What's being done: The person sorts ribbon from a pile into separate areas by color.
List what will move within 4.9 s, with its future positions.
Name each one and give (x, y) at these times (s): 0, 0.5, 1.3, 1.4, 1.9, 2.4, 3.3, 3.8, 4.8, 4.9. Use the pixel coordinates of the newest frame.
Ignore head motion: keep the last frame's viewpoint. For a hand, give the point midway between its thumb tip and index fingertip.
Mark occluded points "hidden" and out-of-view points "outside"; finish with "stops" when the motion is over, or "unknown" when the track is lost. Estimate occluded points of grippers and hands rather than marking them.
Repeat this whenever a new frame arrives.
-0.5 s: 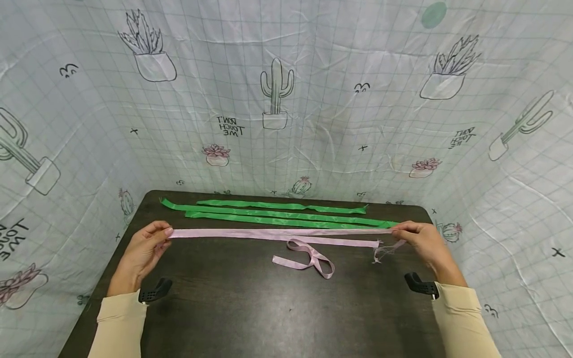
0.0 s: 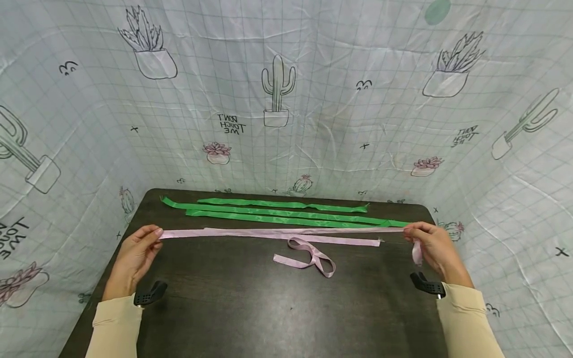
left hand: (172, 228) (165, 226) (178, 216) (179, 215) (186, 214) (189, 211) (183, 214) (176, 222) (233, 254) (238, 258)
right hand: (411, 228) (420, 226) (410, 228) (411, 228) (407, 228) (405, 228) (415, 234) (425, 244) (394, 262) (391, 263)

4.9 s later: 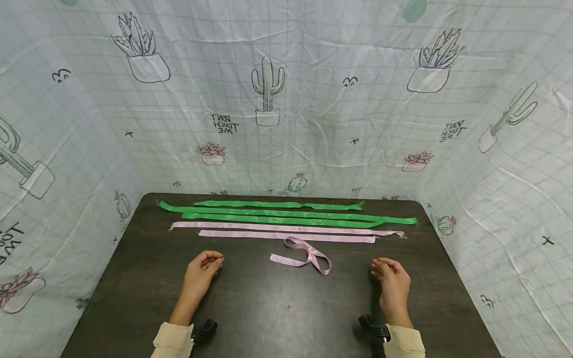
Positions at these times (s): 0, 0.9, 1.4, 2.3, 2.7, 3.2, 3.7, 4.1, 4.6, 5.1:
shorter pink satin ribbon: (305, 248) (305, 248) (305, 248) (312, 251) (313, 245) (318, 243) (312, 237) (307, 235) (303, 231) (301, 231)
left hand: (234, 256) (269, 264) (298, 253) (319, 248) (323, 243) (326, 242) (316, 233) (309, 231) (299, 227) (293, 229)
right hand: (385, 258) (358, 262) (344, 257) (335, 253) (336, 245) (338, 242) (340, 237) (345, 237) (356, 233) (358, 232)

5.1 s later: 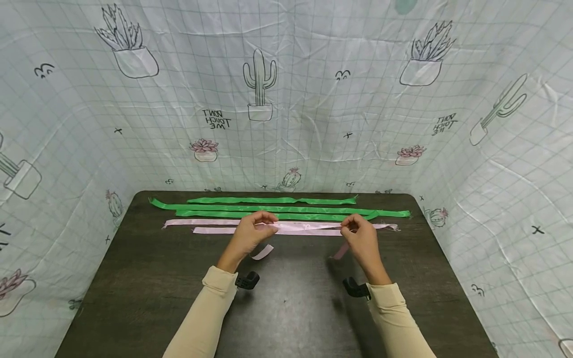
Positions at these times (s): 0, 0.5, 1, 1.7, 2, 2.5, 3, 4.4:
shorter pink satin ribbon: (295, 227) (294, 228) (294, 225) (293, 227) (290, 225) (285, 229) (281, 231) (277, 239)
left hand: (288, 225) (286, 231) (285, 228) (264, 228) (252, 228) (229, 229) (208, 231) (204, 229)
right hand: (352, 226) (350, 225) (352, 224) (363, 226) (368, 223) (379, 225) (384, 226) (366, 237)

